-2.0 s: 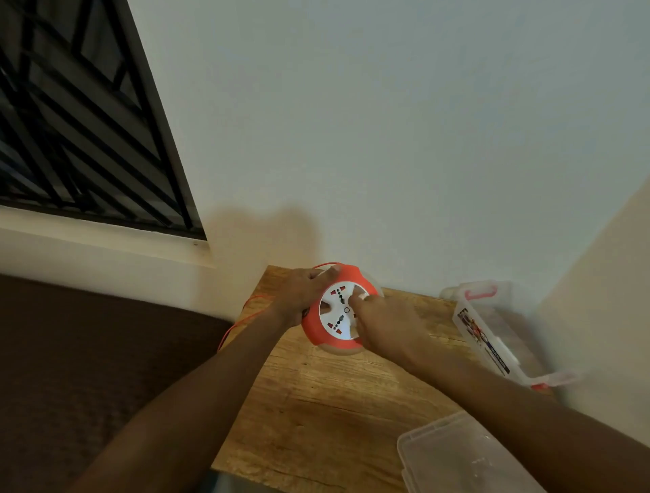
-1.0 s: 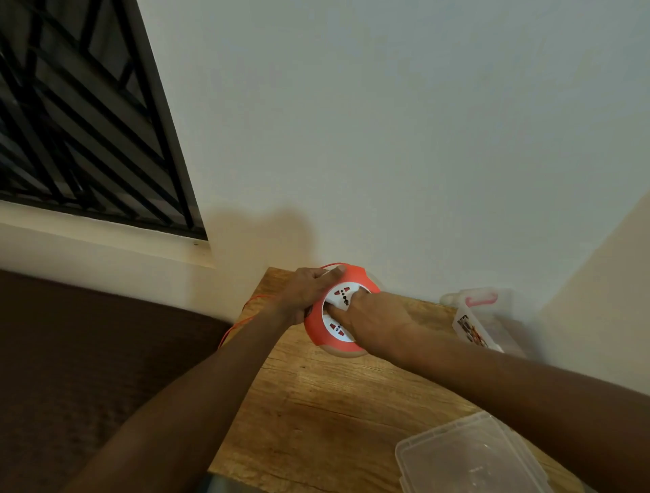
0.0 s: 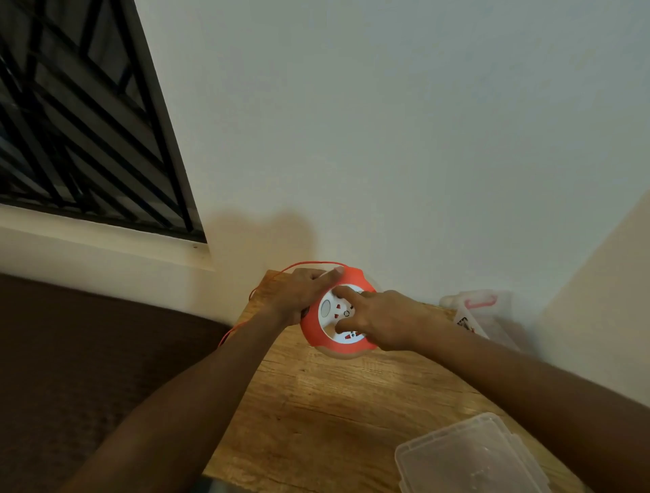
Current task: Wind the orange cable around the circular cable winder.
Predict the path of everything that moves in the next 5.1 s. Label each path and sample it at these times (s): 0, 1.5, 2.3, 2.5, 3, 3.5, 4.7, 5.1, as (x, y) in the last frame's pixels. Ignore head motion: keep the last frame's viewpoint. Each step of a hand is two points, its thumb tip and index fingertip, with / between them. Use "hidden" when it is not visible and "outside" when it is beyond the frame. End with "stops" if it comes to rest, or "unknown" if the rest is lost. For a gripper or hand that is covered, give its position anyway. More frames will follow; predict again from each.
orange and white circular cable winder: (341, 312) (344, 316) (351, 305) (342, 306) (345, 321) (357, 304) (344, 332) (341, 335)
left hand: (339, 269)/(342, 284) (344, 272)/(347, 286) (339, 270)/(343, 283) (332, 268)/(334, 280) (347, 278)/(345, 293) (348, 265)/(350, 281) (354, 286)/(349, 302) (356, 286)/(350, 303)
right hand: (369, 337)/(332, 320) (372, 337)/(339, 333) (332, 323)/(357, 297) (362, 335)/(342, 312) (367, 338)/(323, 325) (346, 311)/(372, 284) (372, 348)/(338, 343) (366, 351)/(335, 343)

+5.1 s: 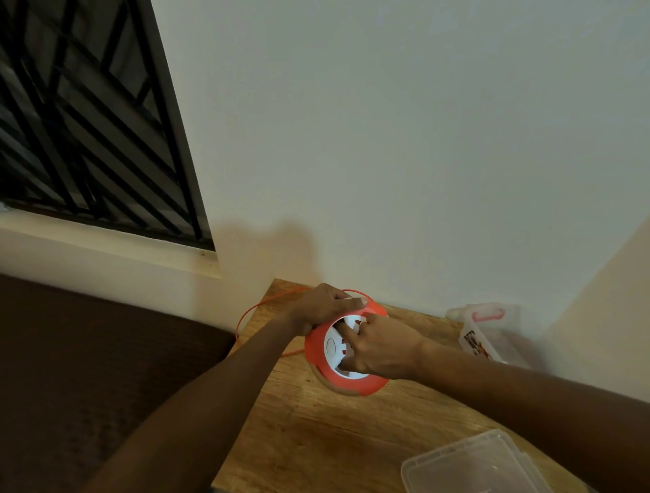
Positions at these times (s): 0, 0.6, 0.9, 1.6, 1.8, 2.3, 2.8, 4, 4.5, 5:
orange and white circular cable winder: (347, 346) (347, 344) (350, 326) (361, 303) (358, 309) (348, 321) (343, 331) (347, 308) (351, 321) (356, 316)
left hand: (363, 297)/(357, 313) (360, 297)/(359, 310) (339, 284)/(349, 293) (338, 265)/(347, 274) (335, 271)/(344, 281) (334, 278)/(342, 289) (342, 283)/(346, 297) (340, 265)/(344, 279) (351, 276)/(354, 287) (351, 278)/(354, 282)
right hand: (373, 363)/(342, 354) (352, 360)/(330, 332) (370, 359)/(334, 324) (343, 307)/(359, 271) (345, 303)/(363, 281) (372, 340)/(335, 331) (379, 345)/(336, 341) (382, 330)/(362, 317) (380, 342)/(339, 324) (362, 333)/(332, 317)

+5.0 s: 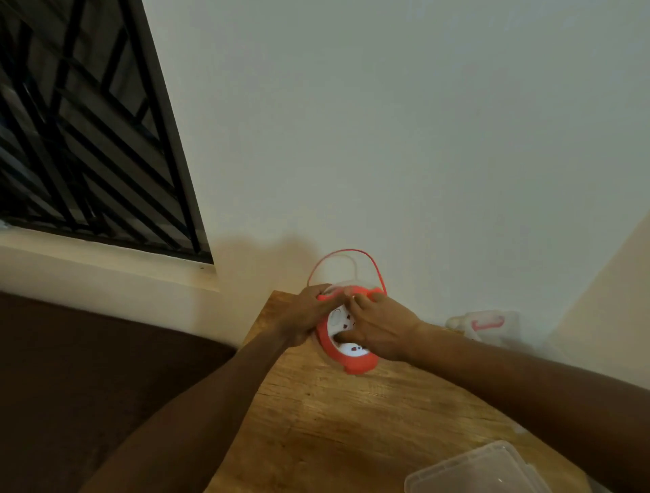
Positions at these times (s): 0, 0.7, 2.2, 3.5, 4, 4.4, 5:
orange and white circular cable winder: (354, 328) (351, 342) (344, 325) (353, 299) (350, 306) (355, 326) (359, 291)
left hand: (349, 290)/(352, 294) (347, 290)/(353, 305) (334, 280)/(339, 287) (327, 266)/(335, 272) (333, 268)/(339, 270) (355, 278)/(359, 284) (334, 257)/(341, 264)
right hand: (361, 345)/(330, 330) (376, 350)/(351, 350) (369, 345)/(335, 338) (343, 287)/(358, 278) (377, 325)/(352, 317) (376, 339)/(342, 344) (345, 307)/(337, 269)

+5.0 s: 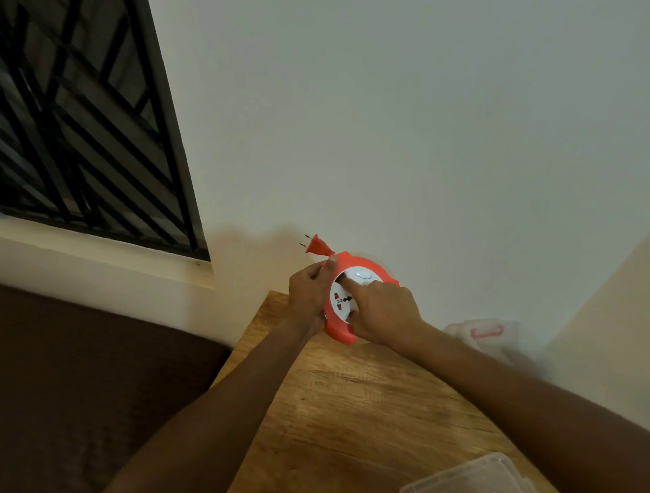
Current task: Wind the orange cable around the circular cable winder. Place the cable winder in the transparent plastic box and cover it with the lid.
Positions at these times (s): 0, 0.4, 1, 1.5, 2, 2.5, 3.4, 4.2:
orange and white circular cable winder: (360, 297) (353, 305) (320, 313) (303, 325) (294, 337) stops
transparent plastic box: (496, 344) (496, 344) (496, 344) (496, 344) (496, 344) (496, 344) (496, 344) (507, 377)
transparent plastic lid: (473, 478) (473, 478) (473, 478) (473, 478) (473, 478) (473, 478) outside (559, 489)
left hand: (334, 261)/(341, 267) (326, 268)/(331, 273) (304, 298)/(308, 296) (278, 325)/(282, 313) (275, 335)/(271, 325) (293, 351)/(263, 337) (476, 385)/(488, 348) (470, 369)/(470, 368)
right hand: (344, 313)/(337, 273) (340, 320)/(338, 282) (341, 320)/(347, 315) (319, 337)/(330, 329) (310, 348)/(323, 341) (350, 380)/(353, 357) outside outside

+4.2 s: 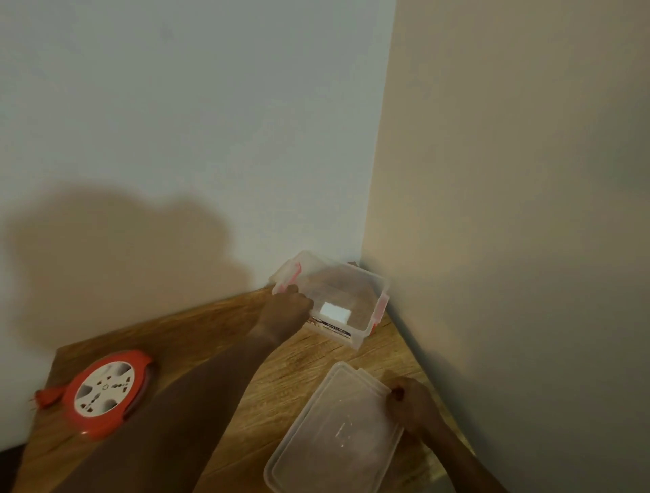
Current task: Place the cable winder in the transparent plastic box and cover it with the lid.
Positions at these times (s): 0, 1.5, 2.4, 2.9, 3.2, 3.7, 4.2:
transparent plastic box: (333, 298) (223, 345) (234, 340) (224, 343) stops
transparent plastic lid: (335, 432) (238, 450) (240, 452) (247, 453) (247, 451) (253, 445) (258, 442)
left hand: (304, 309)/(306, 307) (208, 374)/(207, 352) (184, 361)/(178, 356) (174, 371)/(172, 363) (158, 380)/(164, 381) (179, 446)/(176, 436) (158, 441)/(152, 432)
right hand: (390, 397)/(382, 398) (316, 448)/(298, 443) (314, 447)/(299, 437) (318, 442)/(302, 436) (315, 444)/(306, 442) (313, 436)/(306, 437) (308, 430)/(324, 397)

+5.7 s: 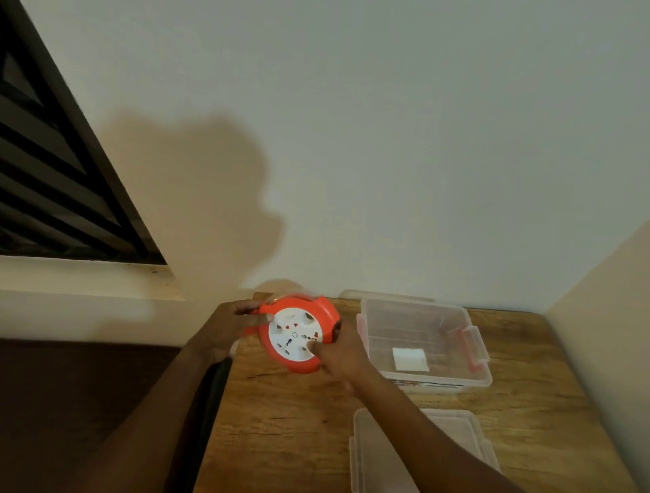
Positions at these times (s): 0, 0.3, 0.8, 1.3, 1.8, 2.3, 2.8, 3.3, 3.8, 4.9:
orange and white circular cable winder: (298, 332) (349, 311) (431, 335) (416, 348) stops
transparent plastic lid: (421, 453) (421, 453) (421, 453) (421, 453) (421, 453) (421, 453) (440, 467) (470, 354) (443, 330) (417, 341)
left hand: (274, 322)/(275, 309) (324, 287)/(320, 279) (413, 329)/(407, 317) (409, 345)/(399, 326) (415, 341)/(394, 319) (334, 390)/(339, 402) (368, 411)/(377, 418) (350, 311)/(369, 325) (372, 301)/(361, 288) (355, 328)/(359, 316)
right hand: (307, 344)/(325, 321) (361, 323)/(378, 301) (447, 339)/(461, 313) (430, 353)/(440, 327) (429, 349)/(444, 327) (492, 409)/(497, 411) (492, 422)/(482, 434) (555, 345)/(551, 350) (491, 347)/(489, 340) (472, 335)/(470, 324)

